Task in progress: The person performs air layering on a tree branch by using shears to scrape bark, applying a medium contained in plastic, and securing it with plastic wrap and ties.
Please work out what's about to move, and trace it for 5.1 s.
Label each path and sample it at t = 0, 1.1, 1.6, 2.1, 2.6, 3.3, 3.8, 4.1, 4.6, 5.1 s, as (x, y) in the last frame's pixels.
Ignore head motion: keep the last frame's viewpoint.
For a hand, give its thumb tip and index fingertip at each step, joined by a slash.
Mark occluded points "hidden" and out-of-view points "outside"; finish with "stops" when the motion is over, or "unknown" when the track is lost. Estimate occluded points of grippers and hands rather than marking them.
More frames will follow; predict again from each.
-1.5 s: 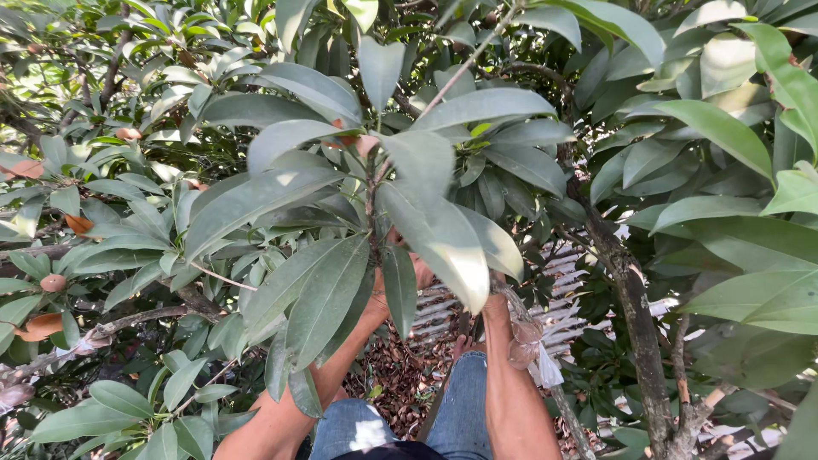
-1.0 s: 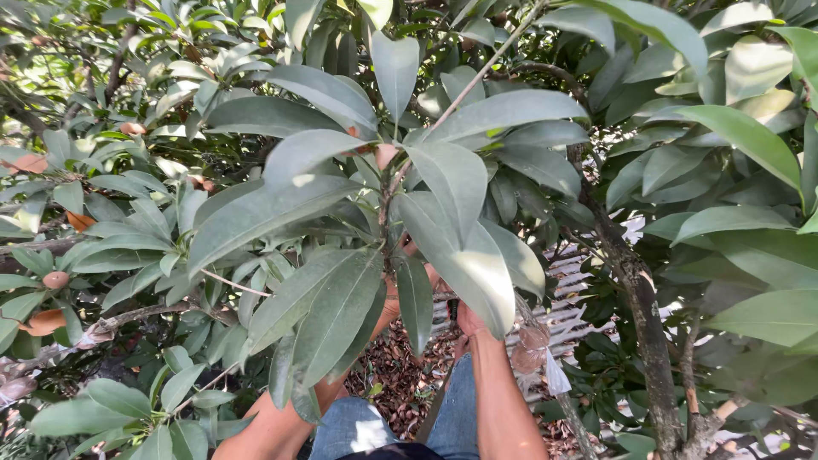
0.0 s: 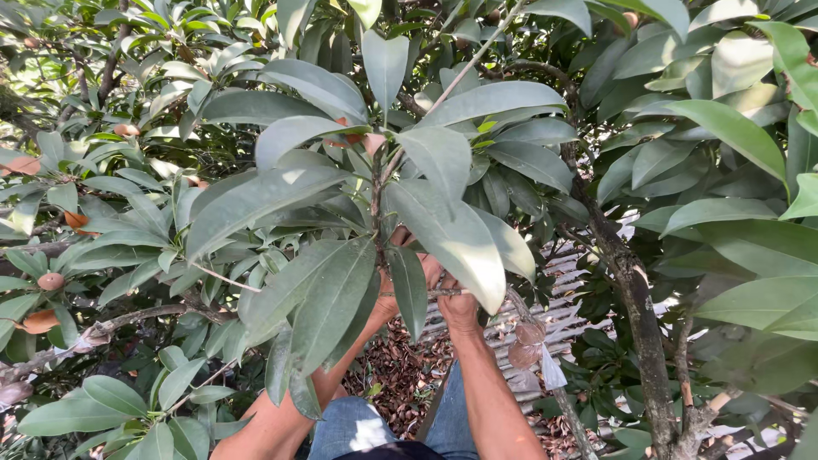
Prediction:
left hand: (435, 262)/(431, 260) (437, 267)/(438, 251) (429, 268)/(426, 258) (431, 268)/(422, 264) (399, 255)/(403, 256) (387, 257)/(389, 268) (391, 263)/(399, 260) (406, 256)/(406, 242) (387, 276)/(378, 247) (400, 282)/(392, 255)
right hand: (453, 266)/(447, 264) (437, 261)/(434, 246) (441, 262)/(450, 242) (444, 261)/(452, 241) (456, 283)/(461, 267) (436, 261)/(433, 248) (446, 262)/(441, 251) (456, 265)/(452, 255) (452, 284)/(452, 266) (451, 270)/(452, 258)

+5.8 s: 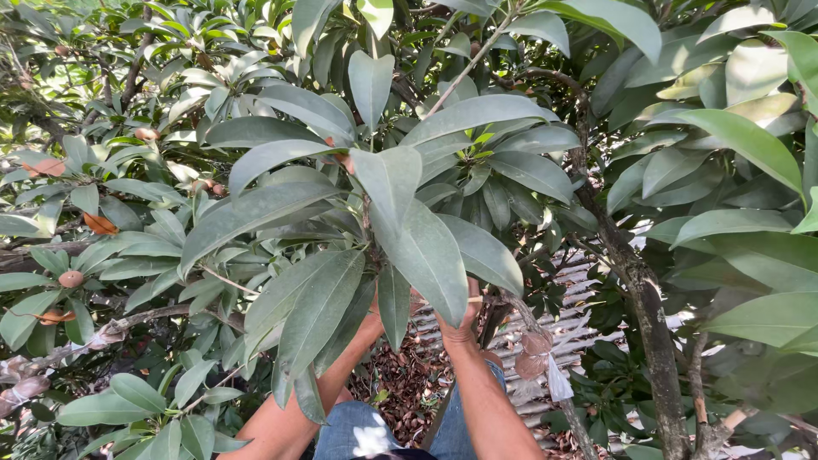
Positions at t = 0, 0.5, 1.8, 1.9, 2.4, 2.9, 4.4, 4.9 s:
left hand: (412, 287)/(397, 255) (411, 290)/(396, 257) (380, 263)/(396, 254) (394, 270)/(400, 257) (404, 277)/(401, 257) (403, 287)/(393, 259) (422, 277)/(426, 263) (426, 285)/(435, 260)
right hand: (426, 289)/(444, 277) (437, 284)/(447, 269) (458, 270)/(450, 259) (457, 263)/(443, 250) (445, 271)/(433, 249) (455, 277)/(442, 267) (449, 296)/(455, 282) (424, 302)/(427, 291)

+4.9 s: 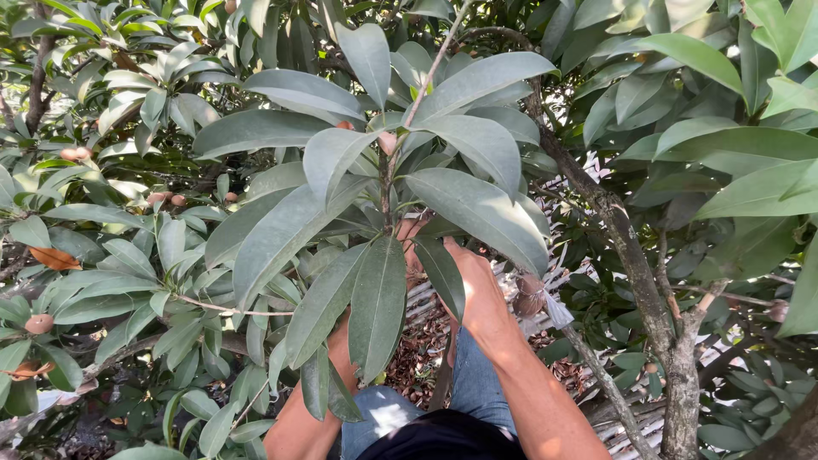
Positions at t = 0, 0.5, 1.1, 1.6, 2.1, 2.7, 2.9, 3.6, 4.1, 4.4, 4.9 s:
left hand: (420, 251)/(423, 225) (412, 250)/(414, 227) (382, 295)/(383, 273) (376, 330)/(379, 309) (369, 344)/(372, 324) (367, 348)/(372, 333) (367, 351)/(372, 337) (362, 365)/(367, 355) (360, 371)/(366, 364) (354, 374)/(360, 369) (349, 378)/(357, 376)
right hand: (432, 262)/(430, 252) (439, 259)/(443, 243) (468, 253)/(468, 248) (461, 253)/(462, 242) (461, 248)/(463, 240) (460, 267)/(454, 251) (455, 254)/(454, 251) (454, 263)/(467, 228) (448, 265)/(458, 250) (454, 261)/(457, 254) (453, 275)/(456, 259)

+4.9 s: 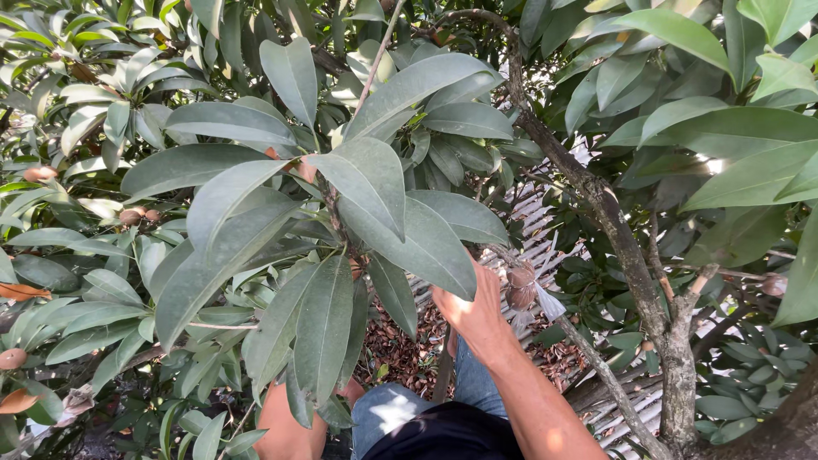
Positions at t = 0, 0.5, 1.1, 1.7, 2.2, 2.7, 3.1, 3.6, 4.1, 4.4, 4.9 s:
left hand: (340, 394)/(348, 391) (339, 399)/(348, 399) (338, 393)/(347, 387) (335, 399)/(346, 389) (336, 402)/(347, 388) (338, 407)/(348, 390) (349, 402)/(358, 384) (337, 407)/(347, 387) (333, 409)/(342, 386) (336, 403)/(345, 378) (337, 401)/(345, 374)
right hand: (439, 279)/(440, 263) (434, 269)/(433, 268) (428, 261)/(433, 260) (438, 276)/(439, 249) (440, 278)/(444, 261) (434, 268)/(433, 239) (424, 237)/(408, 211) (421, 232)/(401, 213) (441, 223)/(425, 204) (441, 232)/(430, 213) (455, 243)/(449, 233)

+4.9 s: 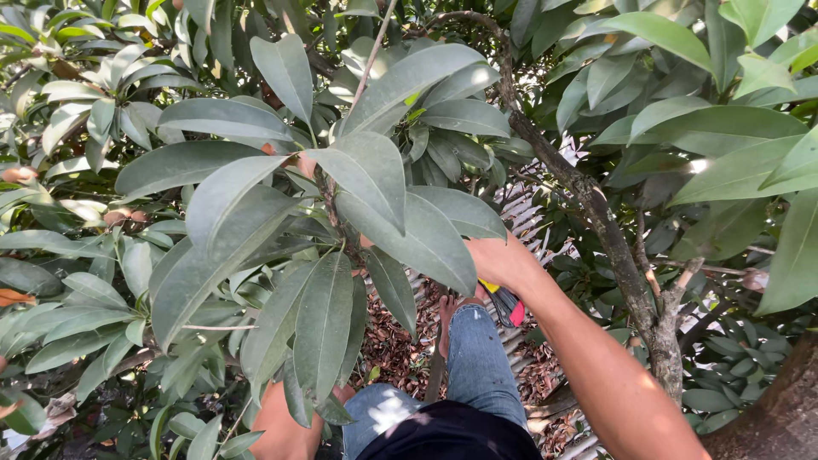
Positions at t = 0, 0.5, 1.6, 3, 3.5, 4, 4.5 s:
black, yellow and red utility knife: (500, 298) (516, 339) (501, 352) (441, 278) (459, 225) (436, 280) (442, 280)
left hand: (331, 402)/(339, 374) (318, 363)/(325, 334) (334, 297)/(338, 267) (388, 281)/(399, 249) (463, 285)/(470, 260) (422, 228)/(427, 215) (422, 228)/(427, 215)
right hand: (447, 244)/(441, 234) (485, 274)/(475, 307) (477, 294)/(469, 317) (442, 223)/(437, 230) (444, 223)/(442, 230) (440, 220)/(436, 236) (439, 231)/(437, 243)

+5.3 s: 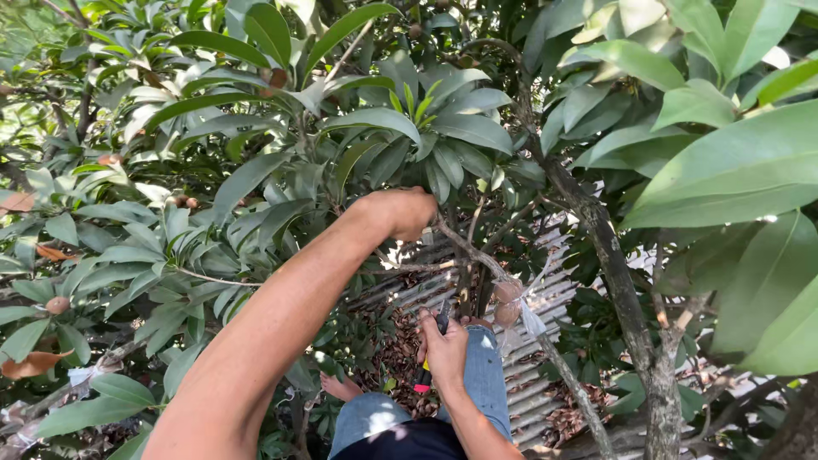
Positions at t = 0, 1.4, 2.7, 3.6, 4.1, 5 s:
black, yellow and red utility knife: (432, 350) (434, 351) (453, 303) (433, 274) stops
left hand: (409, 229)/(419, 223) (416, 220)/(412, 207) (407, 239)/(418, 225) (411, 233)/(415, 227) (411, 232)/(422, 224) (417, 237)/(430, 227)
right hand: (426, 312)/(421, 325) (425, 314)/(419, 323) (440, 284)/(439, 278) (430, 231)/(425, 239) (430, 235)/(424, 240) (430, 240)/(423, 240)

